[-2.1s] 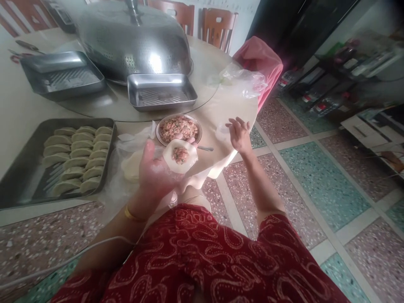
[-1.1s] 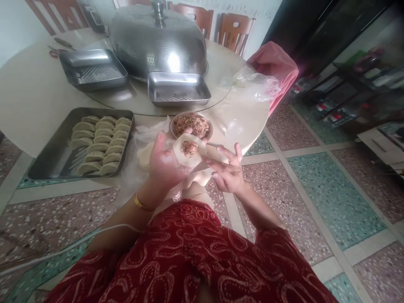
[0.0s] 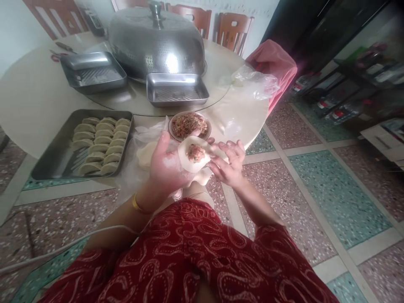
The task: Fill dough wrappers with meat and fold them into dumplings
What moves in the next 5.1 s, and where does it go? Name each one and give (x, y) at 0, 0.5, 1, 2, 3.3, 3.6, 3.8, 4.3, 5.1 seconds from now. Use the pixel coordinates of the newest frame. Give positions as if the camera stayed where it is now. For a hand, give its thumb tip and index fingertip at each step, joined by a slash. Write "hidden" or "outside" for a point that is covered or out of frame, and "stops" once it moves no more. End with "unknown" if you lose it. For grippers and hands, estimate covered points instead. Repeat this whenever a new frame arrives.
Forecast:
meat-filled dumpling wrapper: (194, 154) (204, 163) (217, 185) (201, 184) (199, 172) (200, 172) (201, 168) (194, 170) (195, 169)
left hand: (168, 128)/(202, 132) (172, 126)/(218, 134) (185, 144)/(230, 154) (205, 187)/(212, 175) (199, 163)/(207, 149) (198, 163)/(204, 148) (194, 165)/(198, 154) (193, 173)/(192, 167) (183, 166)/(188, 161)
right hand: (206, 164)/(206, 159) (213, 167)/(218, 162) (229, 192)/(231, 186) (200, 201)/(204, 193) (202, 174)/(198, 164) (203, 171)/(197, 169) (206, 165)/(201, 166) (198, 166)/(192, 163) (194, 174)/(192, 165)

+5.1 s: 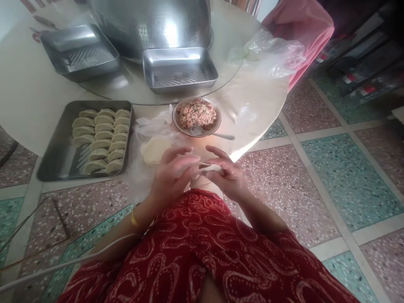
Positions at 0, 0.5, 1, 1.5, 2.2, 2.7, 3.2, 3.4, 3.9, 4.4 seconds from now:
meat-filled dumpling wrapper: (206, 169) (205, 168) (199, 171) (197, 171) (192, 169) (192, 173) (191, 172) (191, 171) (185, 170) (183, 169)
left hand: (193, 166)/(198, 161) (197, 168)/(197, 170) (196, 169)/(197, 169) (194, 170)/(196, 169) (186, 170)/(185, 173) (187, 168)/(187, 173) (187, 170)/(186, 171) (184, 170)/(184, 173) (180, 175)/(182, 171) (180, 172)/(176, 174)
right hand: (205, 174)/(203, 166) (207, 169)/(204, 165) (197, 175)/(198, 172) (195, 173)/(190, 169) (197, 169)/(193, 168) (190, 176)/(186, 173) (187, 175)/(186, 172) (186, 174)/(184, 168) (184, 171)/(177, 168) (184, 169)/(177, 165)

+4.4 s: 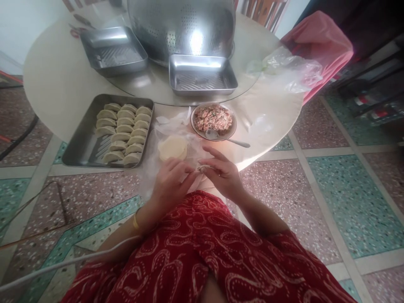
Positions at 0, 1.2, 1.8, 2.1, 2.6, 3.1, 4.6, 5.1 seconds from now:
meat-filled dumpling wrapper: (200, 169) (201, 162) (213, 168) (213, 166) (213, 167) (212, 164) (215, 166) (216, 166)
left hand: (197, 172)/(193, 174) (205, 159)/(202, 153) (215, 164)/(210, 161) (214, 164)/(209, 161) (216, 167)/(212, 164) (215, 164)/(207, 160) (223, 170)/(218, 166) (222, 170)/(220, 166)
right hand: (201, 169)/(196, 164) (220, 162)/(213, 143) (221, 166)/(219, 162) (222, 162)/(221, 160) (221, 157)/(220, 162) (220, 159)/(212, 160) (224, 162)/(222, 166) (223, 162)/(221, 166)

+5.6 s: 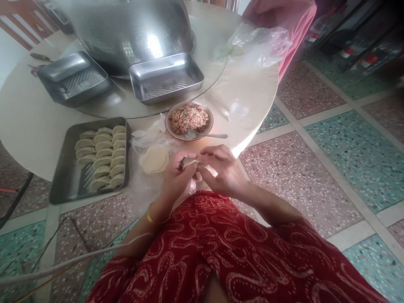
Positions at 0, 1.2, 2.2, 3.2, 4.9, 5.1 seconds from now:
meat-filled dumpling wrapper: (191, 163) (195, 162) (210, 173) (225, 179) stops
left hand: (200, 163)/(193, 159) (196, 159)/(196, 159) (214, 176)/(217, 167) (224, 179)/(229, 177) (230, 180)/(229, 179) (232, 181)/(230, 180)
right hand: (200, 165)/(193, 160) (202, 164)/(202, 160) (224, 140)/(195, 143) (230, 144)/(211, 147) (225, 146)/(212, 151) (227, 149)/(211, 154)

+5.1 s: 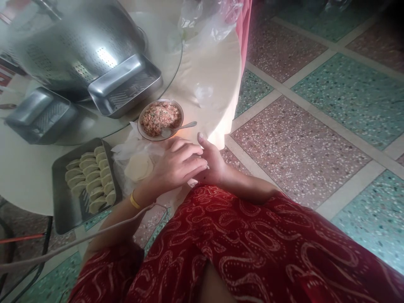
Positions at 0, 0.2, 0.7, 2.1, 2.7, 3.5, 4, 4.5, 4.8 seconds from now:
left hand: (206, 165)/(205, 165) (209, 167)/(207, 163) (208, 170)/(206, 166) (189, 160)/(188, 159) (193, 164)/(192, 159) (186, 164)/(187, 166) (188, 166)/(188, 165) (182, 168)/(183, 170) (183, 167)/(182, 166)

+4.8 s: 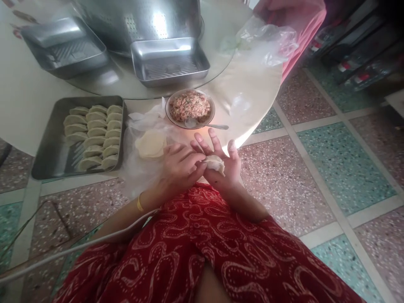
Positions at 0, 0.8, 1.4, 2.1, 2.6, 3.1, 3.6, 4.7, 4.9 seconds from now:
meat-filled dumpling wrapper: (215, 164) (214, 165) (214, 162) (206, 163) (207, 166) (210, 169) (208, 169) (211, 163) (208, 162)
left hand: (205, 162)/(204, 162) (205, 163)/(206, 162) (201, 162)/(199, 165) (201, 166)/(199, 157) (206, 168)/(209, 159) (211, 169)/(212, 164) (213, 171)/(211, 163) (206, 167)/(203, 156) (204, 165)/(200, 157)
right hand: (230, 138)/(210, 128) (228, 139)/(207, 129) (231, 138)/(211, 128) (220, 137)/(200, 131) (214, 139)/(191, 134) (211, 142)/(192, 136) (215, 140)/(193, 135) (230, 138)/(207, 129) (226, 137)/(204, 127)

